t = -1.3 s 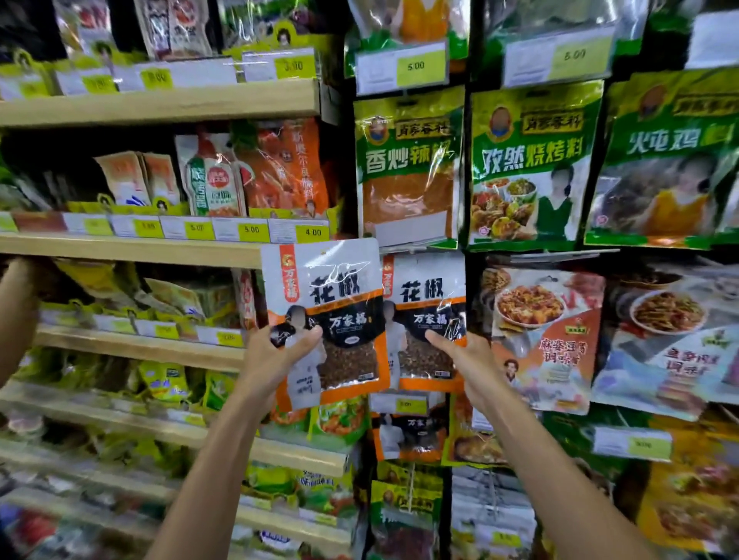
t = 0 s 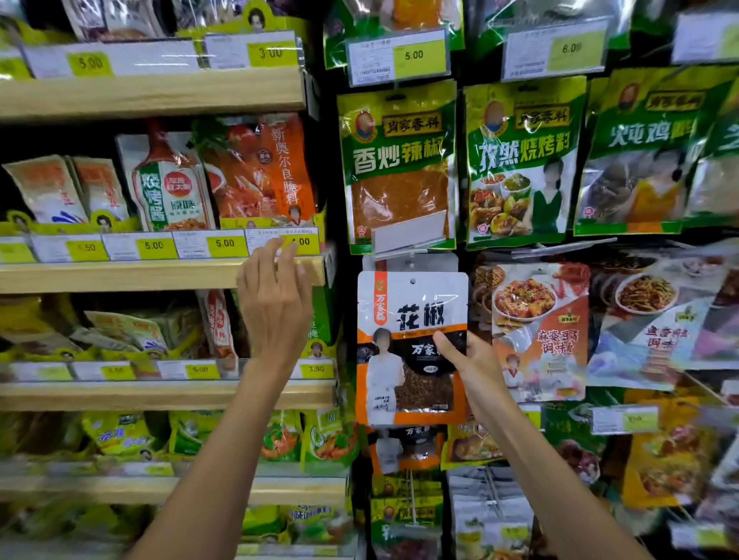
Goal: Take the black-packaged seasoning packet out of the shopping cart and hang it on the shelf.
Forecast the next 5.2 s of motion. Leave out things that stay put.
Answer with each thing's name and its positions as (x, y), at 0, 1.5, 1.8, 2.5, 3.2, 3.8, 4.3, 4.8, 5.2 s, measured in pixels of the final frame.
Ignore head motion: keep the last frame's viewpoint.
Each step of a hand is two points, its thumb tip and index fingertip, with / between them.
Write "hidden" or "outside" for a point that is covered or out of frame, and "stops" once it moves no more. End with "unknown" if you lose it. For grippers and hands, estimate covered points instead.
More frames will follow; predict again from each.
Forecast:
white, black and orange peppercorn packet: (412, 348) (409, 304) (412, 286) stops
left hand: (294, 260)/(289, 246) (297, 272)/(290, 254) (367, 325)/(366, 307) outside outside outside outside outside outside
right hand: (433, 332)/(429, 326) (428, 300)/(442, 304) (486, 352)/(484, 339) outside outside outside outside outside outside

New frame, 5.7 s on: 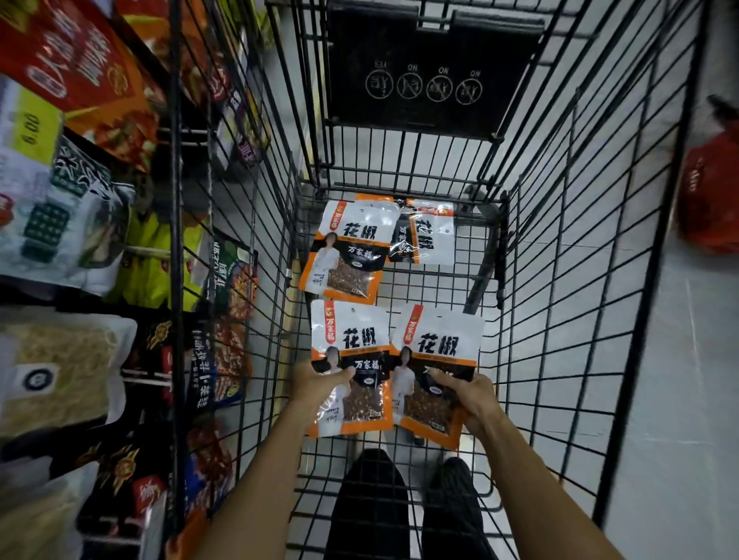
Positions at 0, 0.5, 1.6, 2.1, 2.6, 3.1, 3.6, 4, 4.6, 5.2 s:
white, black and orange peppercorn packet: (434, 373) (480, 382) hidden hidden hidden hidden hidden hidden hidden hidden
white, black and orange peppercorn packet: (350, 367) (303, 385) hidden hidden hidden hidden hidden hidden hidden hidden
left hand: (353, 370)/(335, 367) (310, 391)/(269, 381) unknown
right hand: (427, 374)/(436, 373) (460, 356)/(472, 356) unknown

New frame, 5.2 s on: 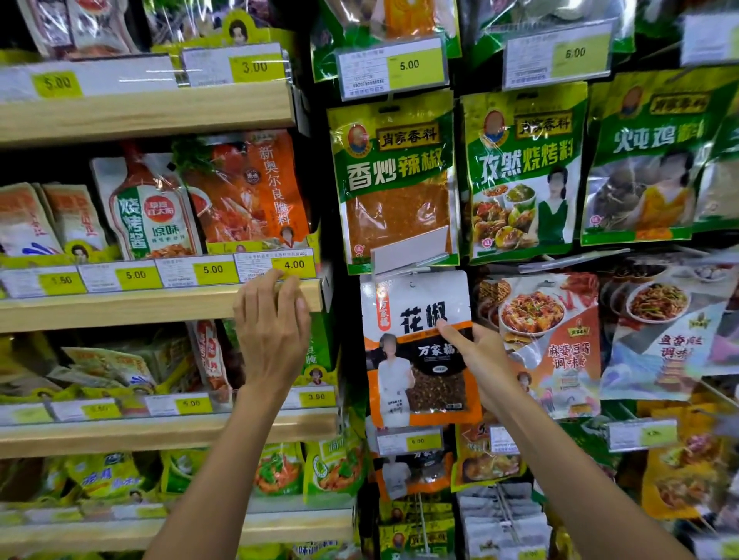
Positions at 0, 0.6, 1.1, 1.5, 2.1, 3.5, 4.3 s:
white, black and orange peppercorn packet: (420, 349) (411, 325) (409, 318) stops
left hand: (291, 290)/(287, 276) (294, 296)/(288, 273) (451, 387)/(450, 369) outside outside outside outside
right hand: (438, 321)/(434, 335) (427, 306)/(433, 320) (562, 414)/(547, 413) outside outside outside outside

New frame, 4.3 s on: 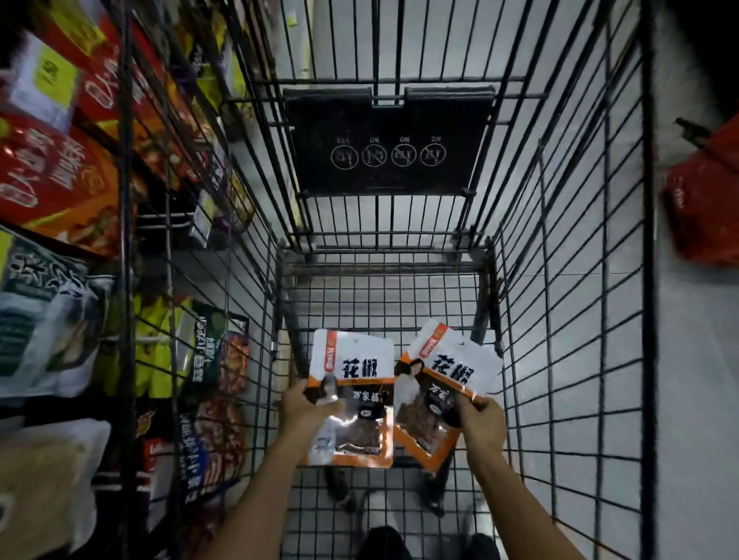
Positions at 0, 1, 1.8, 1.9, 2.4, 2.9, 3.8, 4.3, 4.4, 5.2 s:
white, black and orange peppercorn packet: (442, 393) (489, 509) hidden hidden hidden hidden hidden hidden hidden hidden
white, black and orange peppercorn packet: (350, 398) (250, 478) hidden hidden hidden hidden hidden hidden hidden hidden
left hand: (346, 406)/(321, 387) (236, 509)/(165, 461) unknown
right hand: (454, 397)/(457, 406) (458, 442)/(458, 447) unknown

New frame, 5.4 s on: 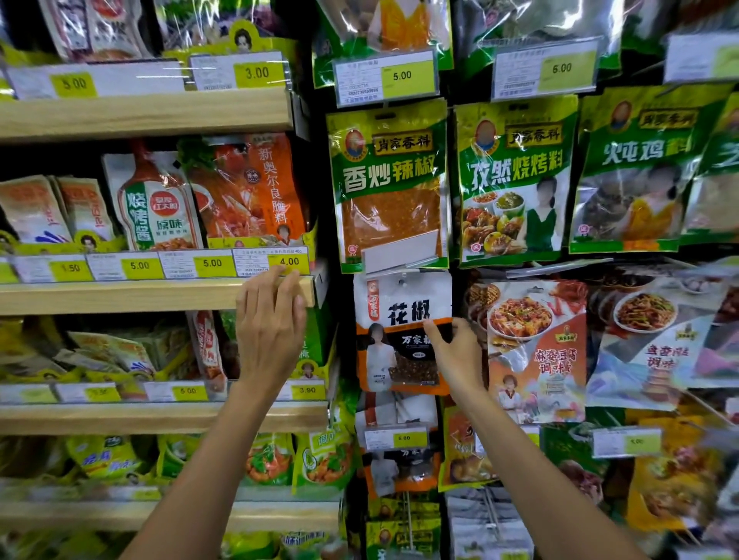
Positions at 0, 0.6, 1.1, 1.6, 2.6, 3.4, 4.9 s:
white, black and orange peppercorn packet: (403, 333) (402, 333) (400, 337) (405, 351) (391, 343) stops
red and white mapo tofu seasoning packet: (536, 350) (536, 350) (536, 350) (536, 350) (526, 351) (519, 340) (525, 354)
left hand: (292, 288)/(288, 270) (385, 293)/(368, 297) (388, 281)/(386, 312) (387, 298)/(378, 301) (515, 333)/(467, 320) (517, 321)/(468, 309) outside
right hand: (427, 318)/(434, 326) (418, 294)/(452, 288) (414, 292)/(422, 283) (421, 309)/(430, 298) (545, 336)/(570, 317) (531, 324)/(559, 296) outside

